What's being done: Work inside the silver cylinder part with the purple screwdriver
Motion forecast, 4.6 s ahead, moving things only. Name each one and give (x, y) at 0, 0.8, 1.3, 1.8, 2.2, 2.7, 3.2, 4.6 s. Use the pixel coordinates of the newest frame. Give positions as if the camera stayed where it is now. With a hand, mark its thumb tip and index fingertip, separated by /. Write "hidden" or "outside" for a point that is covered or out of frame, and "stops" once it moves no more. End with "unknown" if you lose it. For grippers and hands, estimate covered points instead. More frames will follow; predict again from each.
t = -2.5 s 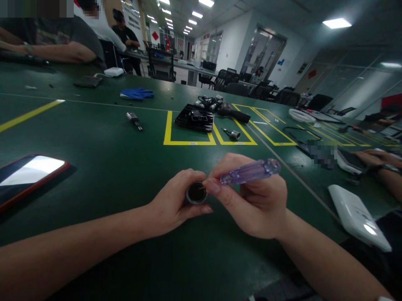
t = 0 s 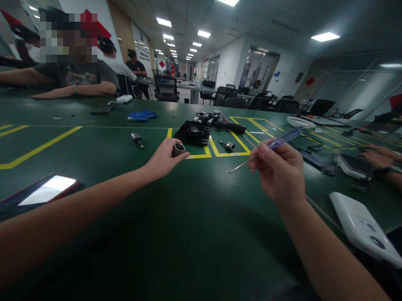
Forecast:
purple-handled screwdriver: (270, 146) (284, 140) (298, 138) (287, 139) (282, 143) (238, 188) (234, 206) (235, 206)
silver and black cylinder part: (229, 146) (229, 146) (229, 146) (230, 146) (226, 160) (194, 190) (196, 193) (195, 194)
left hand: (189, 154)/(183, 148) (186, 153)/(185, 145) (213, 141)/(212, 133) (234, 148)/(234, 144) (228, 166)/(229, 157) (202, 194)/(203, 187) (202, 197)/(205, 191) (205, 201)/(205, 192)
right hand: (259, 147)/(259, 152) (276, 136)/(278, 144) (292, 130)/(292, 139) (282, 133)/(282, 142) (276, 137)/(276, 146) (223, 192)/(228, 190) (216, 205)/(220, 208) (217, 206)/(218, 208)

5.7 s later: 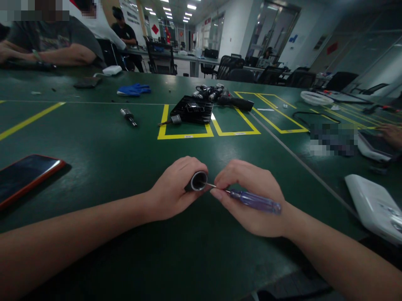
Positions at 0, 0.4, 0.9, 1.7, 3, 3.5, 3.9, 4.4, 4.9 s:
purple-handled screwdriver: (239, 195) (246, 175) (243, 186) (240, 157) (223, 169) (235, 157) (222, 158) (222, 147) (221, 147)
silver and black cylinder part: (198, 181) (194, 180) (194, 179) (197, 205) (199, 206) (199, 206) (194, 203) (191, 198) (190, 190)
left hand: (206, 185)/(205, 180) (205, 186)/(206, 176) (206, 185)/(205, 175) (212, 223)/(212, 207) (214, 222)/(213, 210) (214, 223)/(216, 206) (209, 216)/(212, 195) (206, 206)/(206, 193) (203, 198)/(203, 185)
right hand: (216, 195)/(219, 197) (223, 179)/(230, 177) (216, 185)/(222, 187) (174, 172)/(208, 190) (186, 193)/(177, 211) (193, 189)/(190, 203) (184, 188)/(202, 197) (200, 158)/(210, 169) (206, 150)/(209, 160)

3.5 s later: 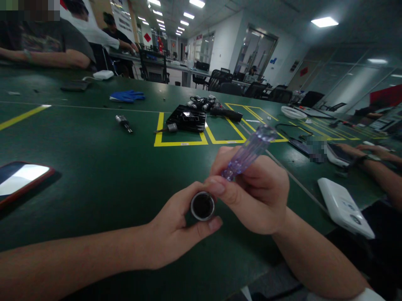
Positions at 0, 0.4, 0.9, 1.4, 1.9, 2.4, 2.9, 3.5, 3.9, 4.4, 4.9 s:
purple-handled screwdriver: (239, 162) (227, 163) (225, 155) (222, 155) (233, 164) (236, 185) (233, 181) (235, 179) (226, 176) (227, 165) (235, 172)
silver and black cylinder part: (202, 207) (198, 204) (194, 200) (193, 193) (193, 192) (193, 191) (193, 191) (192, 187) stops
left hand: (216, 220)/(217, 206) (212, 215)/(213, 196) (208, 207)/(207, 194) (205, 200)/(205, 188) (205, 198)/(205, 186) (206, 198)/(205, 190) (207, 199)/(205, 189) (204, 193)/(201, 185) stops
right hand: (209, 186)/(207, 196) (200, 186)/(213, 193) (208, 164)/(215, 172) (211, 157)/(212, 166) (209, 172)/(211, 174) (207, 190)/(207, 198) (206, 191)/(205, 193) (208, 186)/(208, 191) (203, 185)/(205, 189) (206, 174)/(208, 177) (209, 181)/(210, 183)

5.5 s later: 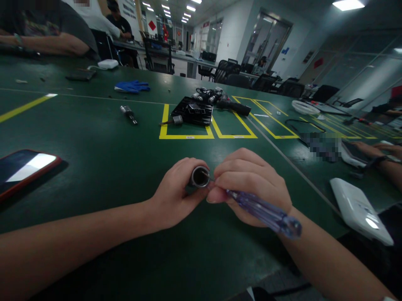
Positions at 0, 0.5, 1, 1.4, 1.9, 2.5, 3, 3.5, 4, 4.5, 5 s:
purple-handled screwdriver: (246, 201) (252, 172) (241, 175) (246, 176) (245, 187) (257, 173) (241, 171) (237, 146) (242, 158) (227, 134) (241, 146)
right hand: (217, 193)/(216, 197) (223, 180)/(223, 183) (213, 182)/(215, 183) (216, 184)/(217, 182) (214, 187)/(217, 190) (223, 179)/(225, 181) (215, 181)/(216, 183) (225, 147)/(226, 152) (218, 166)/(217, 168) (199, 150)/(215, 161) (211, 161)/(220, 170)

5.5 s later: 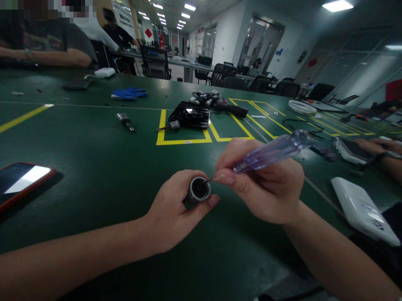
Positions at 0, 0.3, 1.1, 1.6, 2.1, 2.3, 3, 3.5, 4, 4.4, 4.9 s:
purple-handled screwdriver: (251, 161) (240, 166) (236, 170) (226, 172) (238, 165) (241, 176) (259, 198) (265, 183) (257, 186) (254, 183) (258, 188)
silver and black cylinder part: (199, 191) (199, 192) (200, 195) (204, 201) (200, 198) (200, 197) (196, 193) (197, 195) stops
left hand: (212, 196)/(208, 186) (212, 198)/(208, 187) (213, 198)/(210, 188) (213, 199)/(211, 194) (214, 201)/(211, 188) (214, 200)/(210, 189) (210, 200)/(207, 185) (211, 199)/(207, 185) (209, 200)/(207, 189) stops
right hand: (219, 179)/(220, 182) (213, 182)/(215, 188) (209, 190)/(215, 193) (207, 189)/(212, 192) (211, 187)/(215, 190) (210, 196)/(212, 202) (221, 212)/(224, 214) (227, 202)/(229, 203) (221, 206)/(222, 204) (221, 202)/(219, 202) (222, 201)/(224, 201)

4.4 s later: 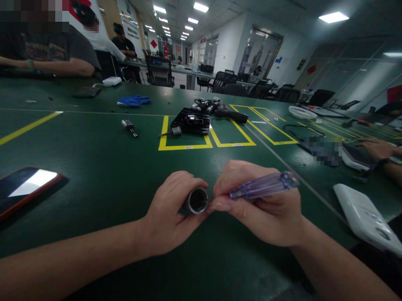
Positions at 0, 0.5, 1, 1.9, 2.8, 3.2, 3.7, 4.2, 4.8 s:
purple-handled screwdriver: (248, 190) (253, 194) (248, 199) (247, 188) (258, 206) (254, 199) (253, 198) (254, 197) (256, 192)
right hand: (217, 208)/(215, 208) (218, 207)/(220, 207) (213, 220)/(217, 215) (216, 205)/(218, 205) (225, 221)/(226, 220) (222, 213)/(223, 215) (221, 210)/(221, 212) (224, 211)/(225, 213) (225, 205)/(224, 207)

